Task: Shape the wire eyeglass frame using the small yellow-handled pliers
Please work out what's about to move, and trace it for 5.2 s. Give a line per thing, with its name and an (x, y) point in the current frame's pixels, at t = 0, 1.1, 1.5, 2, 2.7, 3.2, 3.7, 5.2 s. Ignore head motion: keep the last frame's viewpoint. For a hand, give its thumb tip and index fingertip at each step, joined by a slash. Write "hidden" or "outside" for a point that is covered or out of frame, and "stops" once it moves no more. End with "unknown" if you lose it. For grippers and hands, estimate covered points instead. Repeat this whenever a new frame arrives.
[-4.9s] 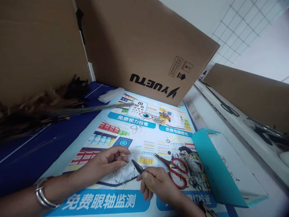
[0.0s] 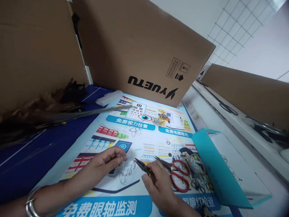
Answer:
yellow-handled pliers: (146, 169) (144, 172) (143, 173) (142, 174) (138, 184) (136, 189) (136, 190) (144, 170)
bent wire frame: (128, 170) (124, 174) (122, 177) (121, 179) (117, 193) (113, 203) (112, 203) (125, 165)
left hand: (124, 156)/(124, 158) (125, 162)/(125, 163) (125, 164)/(126, 167) (127, 164)/(123, 172) (127, 175)/(122, 183) (126, 183)/(121, 193) (126, 184)/(120, 193) (127, 161)/(126, 155)
right hand: (145, 174)/(145, 171) (142, 176)/(143, 173) (141, 176)/(142, 173) (138, 180)/(140, 176) (136, 193)/(138, 186) (135, 200)/(136, 192) (133, 198)/(138, 194) (143, 175)/(145, 171)

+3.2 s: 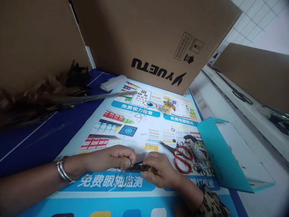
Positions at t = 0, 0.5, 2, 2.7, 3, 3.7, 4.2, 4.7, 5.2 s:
yellow-handled pliers: (143, 168) (143, 169) (150, 153) (150, 153) (150, 153) (154, 149) (148, 155) (149, 153) (151, 152)
bent wire frame: (122, 177) (122, 178) (132, 147) (129, 151) (128, 151) (131, 149) (130, 151) (130, 154) (131, 154)
left hand: (133, 163)/(129, 170) (133, 163)/(128, 170) (133, 143)/(133, 139) (132, 137)/(133, 144) (131, 137)/(132, 143) (130, 134)/(129, 143) (131, 136)/(132, 142) (132, 139)/(132, 146) (132, 141)/(133, 147)
right hand: (142, 177)/(142, 170) (140, 175)/(144, 172) (148, 157)/(150, 154) (148, 157)/(150, 154) (149, 157)/(150, 154) (154, 152)/(153, 147) (147, 159)/(148, 156) (149, 158)/(149, 153) (150, 156)/(150, 151)

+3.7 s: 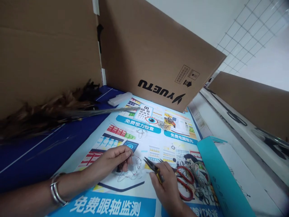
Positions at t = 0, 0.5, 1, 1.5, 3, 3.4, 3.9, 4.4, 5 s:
yellow-handled pliers: (154, 168) (147, 176) (149, 173) (151, 172) (147, 178) stops
bent wire frame: (131, 168) (130, 170) (130, 173) (131, 173) (126, 175) (127, 175) stops
left hand: (133, 151)/(130, 161) (133, 153)/(133, 160) (134, 157)/(133, 164) (134, 158)/(133, 165) (133, 155)/(133, 160) stops
right hand: (154, 173)/(153, 167) (146, 180)/(148, 177) (148, 178)/(149, 173) (150, 176)/(150, 170) (145, 182)/(146, 177) stops

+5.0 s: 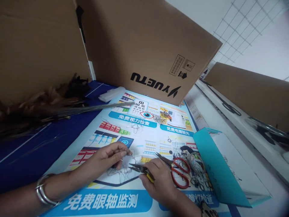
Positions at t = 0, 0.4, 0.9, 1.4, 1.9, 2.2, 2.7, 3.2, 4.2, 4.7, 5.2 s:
yellow-handled pliers: (144, 170) (142, 170) (143, 169) (143, 170) (143, 171) (145, 170) (144, 167) (148, 165) (147, 145) (142, 148) (137, 151)
bent wire frame: (123, 169) (124, 166) (124, 164) (127, 164) (126, 164) (127, 164) (126, 164) (126, 166) (123, 143) (114, 132) (104, 119)
left hand: (127, 151)/(129, 153) (128, 151)/(126, 153) (127, 149)/(126, 151) (125, 148)/(126, 153) (125, 149)/(127, 152) (125, 149)/(126, 152) (127, 151)/(126, 152) (126, 145)/(125, 148) (121, 136)/(121, 135) (109, 123)/(108, 123) (98, 111)/(97, 110)
right hand: (142, 175)/(143, 169) (141, 175)/(142, 169) (141, 174)/(142, 169) (142, 174)/(142, 170) (142, 176)/(142, 171) (144, 175)/(143, 169) (144, 172)/(144, 165) (147, 168)/(146, 162) (145, 149)/(145, 143) (142, 153)/(141, 146) (138, 155)/(137, 149)

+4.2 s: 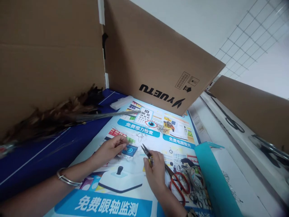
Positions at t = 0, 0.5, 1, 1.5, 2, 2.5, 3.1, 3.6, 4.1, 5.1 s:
yellow-handled pliers: (149, 156) (144, 158) (140, 161) (139, 161) (140, 162) (143, 159) (146, 156) (140, 161) (141, 158) (141, 159)
bent wire frame: (128, 152) (121, 141) (115, 129) (138, 140) (141, 144) stops
left hand: (127, 145)/(127, 144) (118, 133)/(117, 132) (110, 122)/(109, 121) (138, 135)/(138, 133) (139, 142)/(140, 139) (138, 141)/(141, 138) (128, 132)/(132, 131) (128, 141)/(128, 144) unknown
right hand: (147, 160)/(148, 153) (144, 163)/(144, 156) (140, 165)/(140, 159) (139, 167)/(139, 160) (139, 167)/(140, 160) (142, 165)/(143, 157) (145, 161)/(145, 153) (140, 166)/(139, 159) (142, 163)/(141, 156) (141, 163)/(140, 156)

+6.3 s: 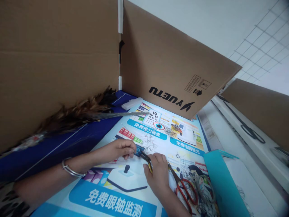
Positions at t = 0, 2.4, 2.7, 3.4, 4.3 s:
yellow-handled pliers: (148, 159) (143, 165) (144, 165) (145, 167) (146, 169)
thin straight wire piece: hidden hidden (144, 118) (144, 132) (140, 152)
left hand: (135, 150)/(134, 154) (144, 122)/(145, 123) (147, 124)/(146, 126) (150, 133)/(146, 136) (142, 145)/(137, 152)
right hand: (147, 165)/(147, 156) (141, 172)/(142, 163) (142, 172)/(142, 163) (144, 171)/(146, 164) (154, 162)/(151, 164)

